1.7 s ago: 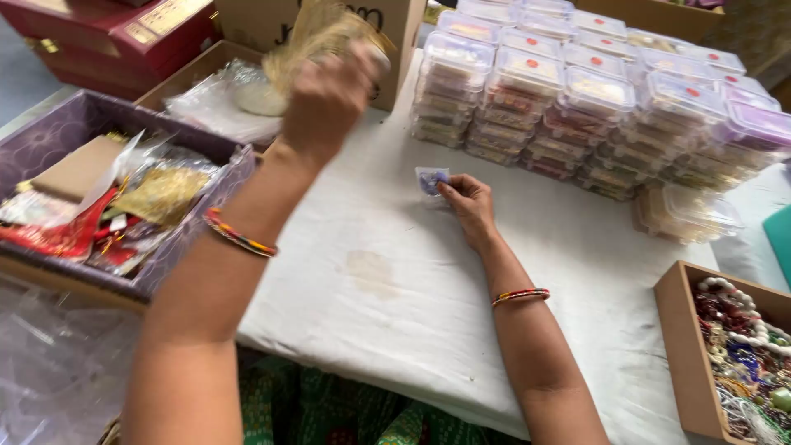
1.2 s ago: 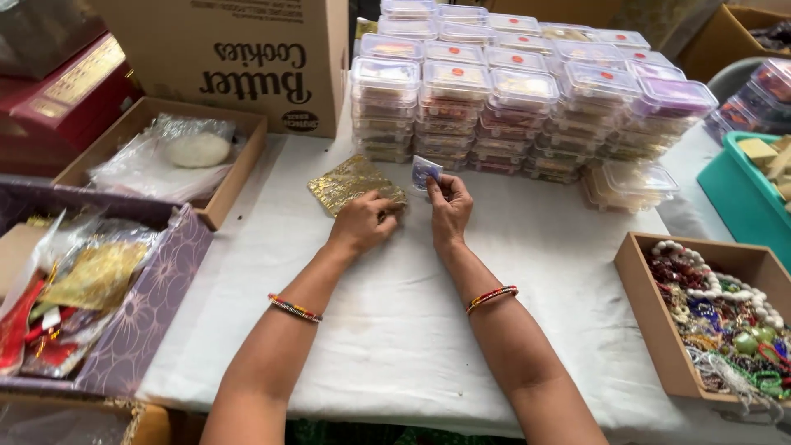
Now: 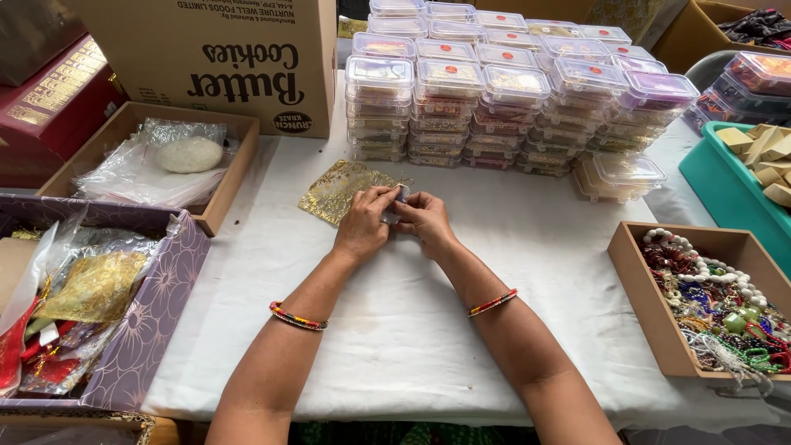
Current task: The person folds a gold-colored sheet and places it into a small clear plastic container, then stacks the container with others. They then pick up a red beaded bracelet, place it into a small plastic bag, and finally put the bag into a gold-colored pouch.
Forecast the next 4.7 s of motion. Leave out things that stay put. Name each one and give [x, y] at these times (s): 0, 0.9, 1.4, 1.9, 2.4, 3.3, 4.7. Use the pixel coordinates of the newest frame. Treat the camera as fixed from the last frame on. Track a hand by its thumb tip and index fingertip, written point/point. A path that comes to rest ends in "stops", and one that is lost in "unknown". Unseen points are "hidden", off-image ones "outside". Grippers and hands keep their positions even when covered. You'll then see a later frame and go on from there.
gold fabric pouch: [345, 194] [345, 188] [374, 187] [373, 186] [371, 188] [380, 192] [384, 194]
left hand: [379, 223]/[397, 190] [368, 208]/[391, 191] [396, 218]/[388, 177] [374, 214]/[375, 203] [381, 213]/[381, 199] [382, 222]/[378, 219] [392, 210]/[344, 154]
right hand: [397, 202]/[400, 202] [384, 236]/[376, 210] [390, 218]/[389, 205] [378, 228]/[380, 208] [391, 210]/[391, 206] [380, 229]/[381, 204] [399, 188]/[402, 182]

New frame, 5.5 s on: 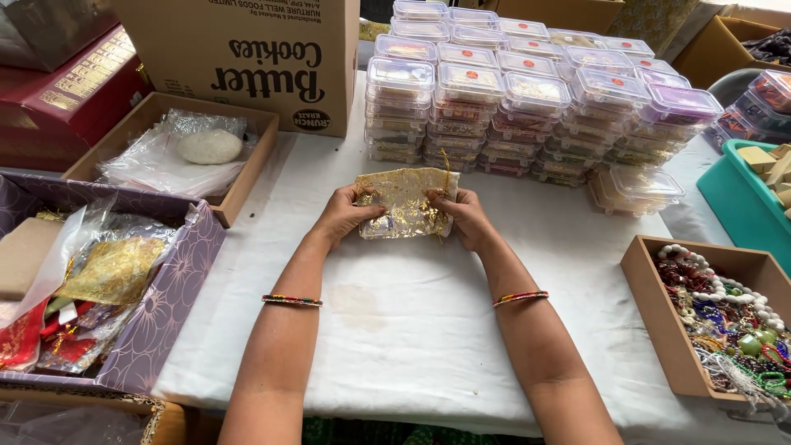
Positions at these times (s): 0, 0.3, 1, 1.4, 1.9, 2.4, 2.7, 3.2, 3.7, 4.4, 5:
gold fabric pouch: [405, 203] [409, 203] [408, 210] [406, 212] [411, 209] [418, 200] [415, 211] [394, 194] [401, 188] [407, 201] [399, 206]
left hand: [385, 210]/[380, 194] [382, 205]/[382, 193] [382, 202]/[381, 200] [369, 211]/[378, 211] [382, 215]/[386, 197] [395, 224]/[407, 198] [391, 231]/[405, 206] [392, 204]/[383, 182] [387, 197]/[390, 171] [400, 210]/[391, 193] [390, 197]/[386, 189]
right hand: [431, 196]/[427, 194] [433, 207]/[433, 195] [448, 194]/[444, 196] [441, 191]/[447, 201] [440, 200]/[456, 167] [444, 185]/[459, 166] [443, 195]/[447, 181] [403, 208]/[403, 196] [398, 215]/[393, 205] [411, 203]/[412, 199] [403, 205]/[407, 188]

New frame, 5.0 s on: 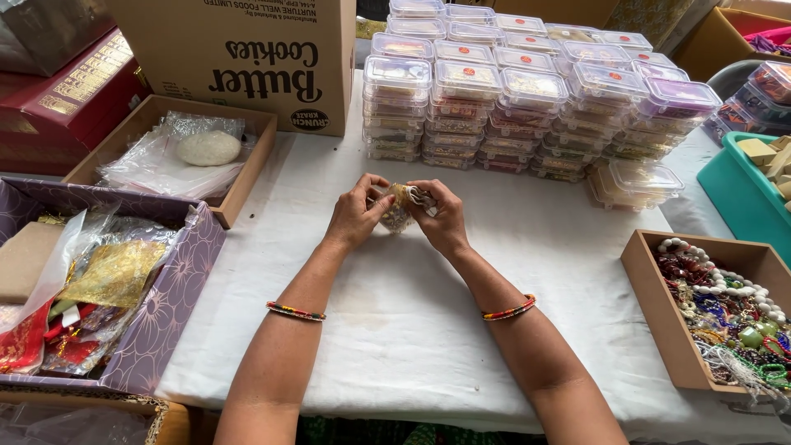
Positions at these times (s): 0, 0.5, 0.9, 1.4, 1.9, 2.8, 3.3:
left hand: [390, 196]/[387, 189] [392, 206]/[392, 195] [390, 213]/[390, 203] [380, 205]/[389, 194] [388, 211]/[402, 200] [396, 208]/[392, 196] [396, 215]/[396, 198]
right hand: [404, 204]/[407, 187] [409, 203]/[409, 187] [407, 205]/[413, 184] [406, 198]/[408, 189] [439, 173]/[409, 190] [408, 209]/[408, 191] [400, 220]/[399, 193]

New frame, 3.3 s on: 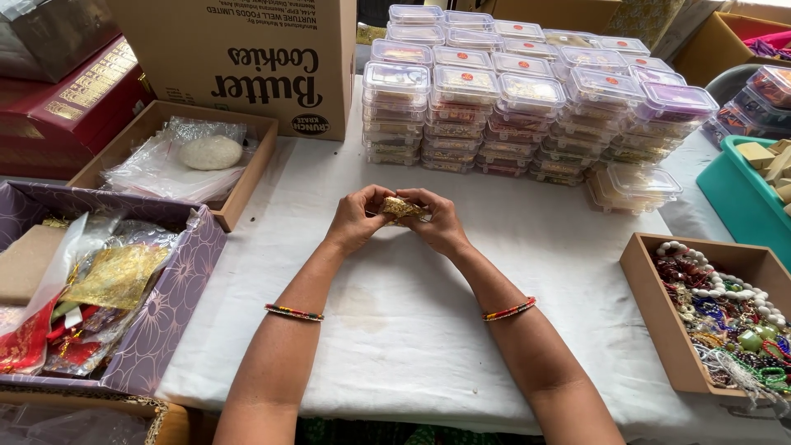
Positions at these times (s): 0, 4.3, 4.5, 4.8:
gold fabric pouch: [400, 209] [411, 212] [419, 202] [460, 187]
small clear plastic container with hinged lid: hidden hidden [184, 197] [414, 217]
right hand: [397, 221]/[396, 194] [411, 219]/[413, 201] [420, 211]/[424, 193] [456, 193]/[466, 180]

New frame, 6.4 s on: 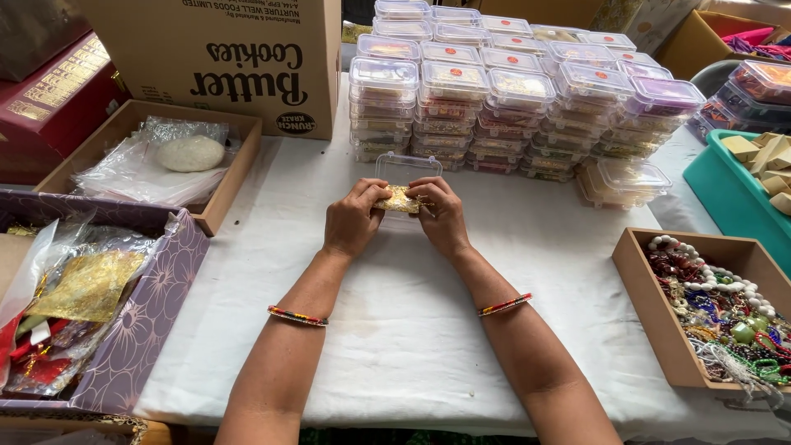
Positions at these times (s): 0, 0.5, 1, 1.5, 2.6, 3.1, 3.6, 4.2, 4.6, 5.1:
small clear plastic container with hinged lid: [403, 198] [403, 199] [401, 198] [402, 198] [401, 201] [403, 213] [398, 212] [388, 211] [393, 204] [399, 202]
left hand: [383, 204]/[386, 194] [380, 211]/[390, 193] [384, 217]/[394, 210] [392, 224]/[390, 218] [387, 215]/[381, 217] [394, 221]/[394, 185] [386, 236]/[386, 201] [379, 199]/[371, 186] [383, 216]/[376, 194] [386, 213]/[385, 178]
right hand: [414, 205]/[404, 195] [409, 200]/[408, 195] [404, 217]/[402, 200] [407, 211]/[403, 210] [404, 197]/[442, 153] [427, 183]/[420, 192] [422, 184]/[419, 199] [395, 215]/[413, 173] [398, 215]/[405, 190] [400, 215]/[405, 177]

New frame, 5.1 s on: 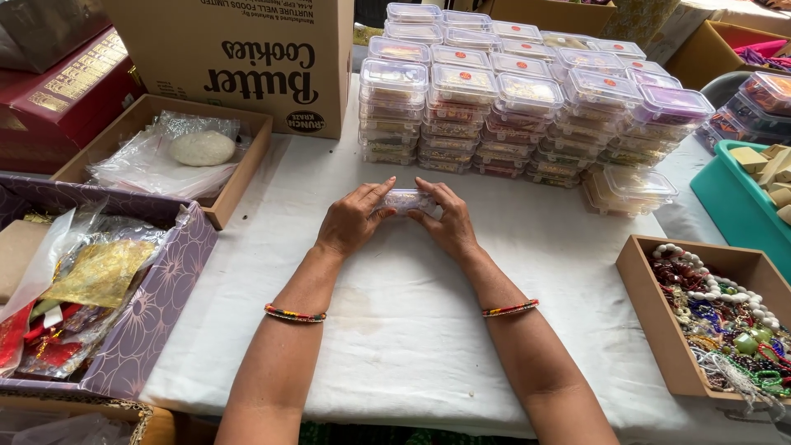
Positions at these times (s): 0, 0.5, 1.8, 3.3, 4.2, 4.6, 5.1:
small clear plastic container with hinged lid: [407, 203] [408, 202] [400, 206] [407, 184] [638, 161] [641, 163] [647, 160]
left hand: [394, 213]/[394, 178] [393, 211]/[398, 180] [393, 221]/[388, 193] [394, 224]/[375, 161] [392, 217]/[392, 192] [392, 218]/[391, 198] [392, 217]/[391, 200]
right hand: [407, 216]/[414, 177] [408, 214]/[409, 181] [402, 219]/[413, 177] [414, 200]/[406, 181] [643, 182]/[647, 162] [665, 187]/[647, 160] [671, 185]/[658, 162]

